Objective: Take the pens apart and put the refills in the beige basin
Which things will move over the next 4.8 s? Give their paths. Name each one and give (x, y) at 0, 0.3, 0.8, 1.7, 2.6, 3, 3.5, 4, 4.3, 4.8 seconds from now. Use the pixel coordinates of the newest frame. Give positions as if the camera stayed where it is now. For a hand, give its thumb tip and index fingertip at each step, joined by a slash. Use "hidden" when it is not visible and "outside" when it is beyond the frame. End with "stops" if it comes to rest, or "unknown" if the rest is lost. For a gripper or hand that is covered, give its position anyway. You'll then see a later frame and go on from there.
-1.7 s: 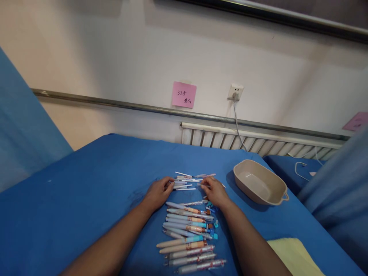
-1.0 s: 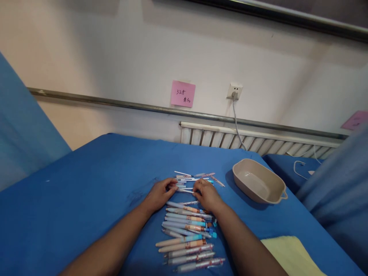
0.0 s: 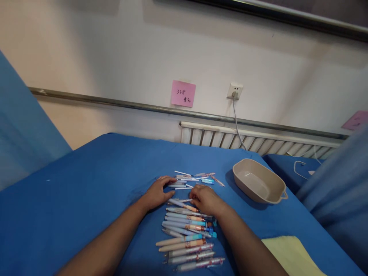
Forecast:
gray pen with clear patterned barrel: (187, 200) (187, 190) (188, 189) (186, 190) (187, 187) (198, 188) (201, 186) hidden hidden hidden
gray-blue pen with peach barrel: (185, 205) (185, 205) (185, 205) (185, 205) (185, 205) (185, 205) (185, 205) (185, 205) (181, 203) (187, 190)
thin white pen refill: hidden hidden hidden hidden hidden (193, 187) (193, 186) (184, 196) stops
left hand: (174, 192)/(178, 182) (173, 184)/(175, 178) (178, 187)/(181, 187) (179, 191)/(181, 181) (174, 181)/(177, 182) (171, 179)/(172, 178) (162, 175)/(164, 172) (167, 178)/(168, 177) (171, 181)/(173, 179) (175, 186)/(177, 182)
right hand: (193, 201)/(191, 200) (195, 193)/(193, 192) (191, 191)/(188, 190) (191, 192)/(187, 191) (195, 189)/(192, 189) (199, 187)/(197, 187) (199, 186)/(198, 186) (199, 191)/(197, 186) (190, 205)/(189, 200) (193, 192)/(192, 193)

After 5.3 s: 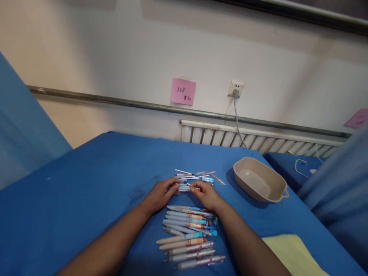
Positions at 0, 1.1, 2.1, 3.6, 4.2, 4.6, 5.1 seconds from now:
gray-blue pen with peach barrel: (187, 189) (189, 187) (206, 183) (207, 185) hidden hidden hidden
beige pen with light blue barrel: (185, 209) (185, 209) (185, 209) (184, 203) (187, 190) stops
left hand: (178, 186)/(182, 184) (178, 185)/(181, 180) (170, 179)/(172, 176) (176, 184)/(178, 183) (179, 186)/(182, 187) (179, 186)/(182, 182) (180, 188)/(183, 179)
right hand: (191, 190)/(190, 191) (193, 188)/(191, 189) (203, 183)/(203, 185) (195, 206)/(191, 204) (193, 191)/(192, 192) stops

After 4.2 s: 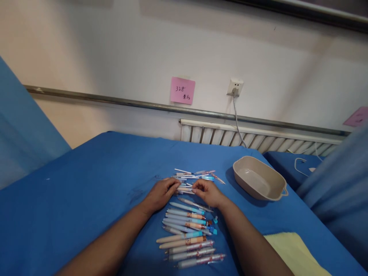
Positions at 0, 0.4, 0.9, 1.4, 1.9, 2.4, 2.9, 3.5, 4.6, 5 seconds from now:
beige pen with light blue barrel: (187, 189) (187, 188) (186, 187) (185, 187) (180, 184) (170, 179) hidden hidden hidden hidden
left hand: (179, 185)/(181, 186) (179, 185)/(181, 181) (180, 188)/(182, 178) (178, 184)/(181, 179) (177, 185)/(179, 184) (170, 181)/(171, 180) (177, 190)/(181, 187) (173, 198)/(175, 193) (180, 188)/(183, 183) (170, 194)/(171, 189)
right hand: (192, 191)/(192, 191) (193, 190)/(192, 190) (193, 189)/(193, 189) (194, 188)/(194, 189) (203, 187)/(205, 187) (203, 186)/(204, 186) (196, 191)/(194, 188) (194, 196)/(193, 191) (199, 186)/(199, 181) (195, 195)/(194, 191)

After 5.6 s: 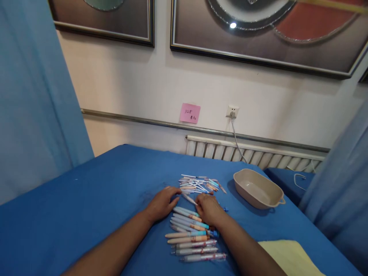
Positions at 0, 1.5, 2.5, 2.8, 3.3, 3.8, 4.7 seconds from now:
slim gray pen with clear barrel: (191, 200) (192, 203) (208, 196) hidden hidden hidden hidden
light blue pen with turquoise top: (187, 212) (187, 212) (187, 212) (187, 212) (187, 212) (193, 204) (195, 203)
thin white pen refill: hidden hidden (198, 196) (193, 201) (193, 200) (193, 200) hidden
left hand: (179, 200)/(183, 194) (185, 203)/(189, 196) (177, 197)/(180, 194) (185, 203)/(191, 197) (187, 206)/(192, 200) (183, 202)/(188, 199) (187, 205)/(189, 202)
right hand: (198, 207)/(196, 205) (196, 205)/(195, 206) (211, 198)/(208, 197) (204, 201)/(201, 201) (213, 196)/(210, 193) (202, 208)/(198, 204) (196, 207)/(194, 208)

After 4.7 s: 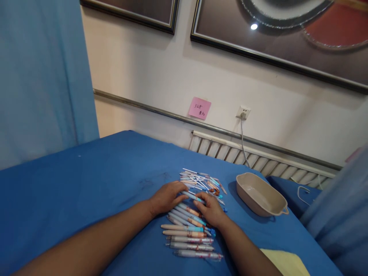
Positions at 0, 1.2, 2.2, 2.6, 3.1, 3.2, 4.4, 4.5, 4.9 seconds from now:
light blue pen with turquoise top: (194, 197) (193, 198) (208, 198) (212, 196) hidden hidden hidden hidden hidden
left hand: (187, 197)/(188, 195) (187, 194)/(191, 189) (175, 186)/(182, 184) (173, 183)/(178, 180) (182, 190)/(185, 186) (182, 191)/(186, 188) (188, 197)/(192, 190) (188, 195)/(192, 189) (186, 193)/(191, 188)
right hand: (195, 201)/(193, 202) (197, 201)/(196, 202) (205, 198)/(205, 198) (208, 196)/(206, 194) (198, 206)/(196, 202) (196, 210)/(193, 206) (197, 199)/(196, 202) stops

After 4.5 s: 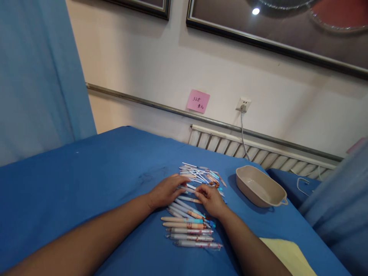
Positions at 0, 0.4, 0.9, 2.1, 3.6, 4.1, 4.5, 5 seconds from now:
pale blue pen with orange printed barrel: (190, 199) (190, 199) (190, 199) (190, 199) (192, 190) (193, 189) (202, 192) (205, 191)
gray pen with pinkish barrel: (191, 191) (190, 192) (189, 191) (200, 189) hidden hidden hidden hidden
left hand: (187, 189)/(191, 183) (185, 187)/(190, 182) (187, 193)/(191, 181) (181, 185)/(186, 176) (185, 186)/(189, 180) (185, 182)/(188, 182) (179, 177)/(182, 171) (181, 182)/(184, 177)
right hand: (196, 193)/(195, 195) (195, 194)/(194, 196) (195, 194)/(195, 196) (200, 191)/(198, 188) (198, 193)/(196, 193) (199, 192)/(198, 192) (203, 193)/(203, 193) (207, 191)/(206, 191)

